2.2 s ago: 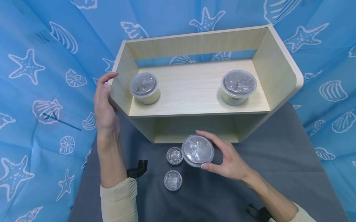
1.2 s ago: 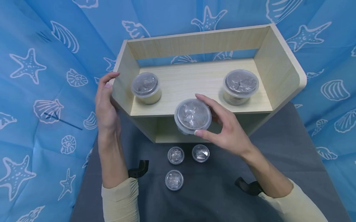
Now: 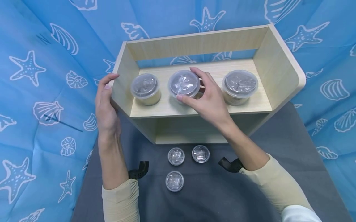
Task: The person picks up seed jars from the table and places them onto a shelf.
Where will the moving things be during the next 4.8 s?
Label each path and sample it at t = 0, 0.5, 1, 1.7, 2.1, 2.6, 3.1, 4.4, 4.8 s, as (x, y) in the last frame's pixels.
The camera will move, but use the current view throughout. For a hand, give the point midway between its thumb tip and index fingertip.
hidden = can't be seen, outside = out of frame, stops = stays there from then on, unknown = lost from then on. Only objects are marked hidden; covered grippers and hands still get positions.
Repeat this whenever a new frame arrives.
right hand: (188, 82) (190, 80) (191, 80) (192, 79) (203, 90) (205, 125) (206, 138) (209, 148) (206, 152)

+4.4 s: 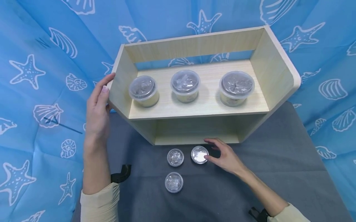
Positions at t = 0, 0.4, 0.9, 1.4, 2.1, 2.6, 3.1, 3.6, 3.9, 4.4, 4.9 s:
small clear jar of dark seeds: (200, 155) (200, 155) (200, 154) (197, 150) (191, 142) (183, 135) (176, 132) (172, 132) (170, 131) (167, 131) (167, 132)
right hand: (208, 149) (205, 153) (202, 154) (200, 151) (193, 143) (185, 136) (179, 133) (175, 132) (173, 131) (171, 132) (170, 132)

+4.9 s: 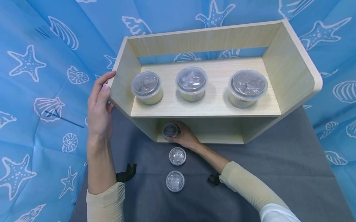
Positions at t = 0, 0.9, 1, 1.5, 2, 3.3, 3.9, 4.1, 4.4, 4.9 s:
left hand: (114, 78) (114, 78) (113, 78) (113, 78) (113, 77) (121, 123) (145, 140) (151, 146) (161, 155) (174, 168)
right hand: (174, 131) (183, 130) (185, 130) (196, 132) (210, 134) (256, 129) (291, 108) (300, 98) (314, 81) (323, 69)

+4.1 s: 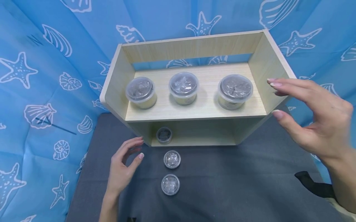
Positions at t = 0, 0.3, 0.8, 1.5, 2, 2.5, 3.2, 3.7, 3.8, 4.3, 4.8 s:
small clear jar of dark seeds: (170, 184) (170, 184) (170, 184) (170, 184) (171, 185) (171, 186) (177, 182) (181, 170) (181, 166) (185, 149) (189, 138)
left hand: (146, 148) (156, 157) (169, 170) (175, 181) (179, 185) (180, 187) (185, 184) (189, 172) (189, 167) (191, 149) (194, 138)
right hand: (279, 98) (290, 84) (297, 73) (289, 74) stops

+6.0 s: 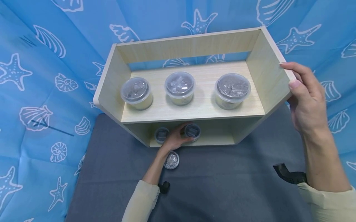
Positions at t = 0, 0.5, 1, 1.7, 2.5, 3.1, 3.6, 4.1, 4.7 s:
left hand: (197, 131) (197, 131) (196, 131) (193, 130) (184, 143) (181, 154) (179, 158) stops

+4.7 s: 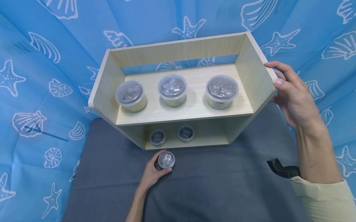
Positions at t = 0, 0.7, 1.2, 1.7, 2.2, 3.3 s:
small clear jar of dark seeds: (166, 160) (178, 160) (191, 156) (202, 149) (210, 143) hidden
left hand: (172, 160) (184, 160) (197, 156) (206, 149) (215, 143) unknown

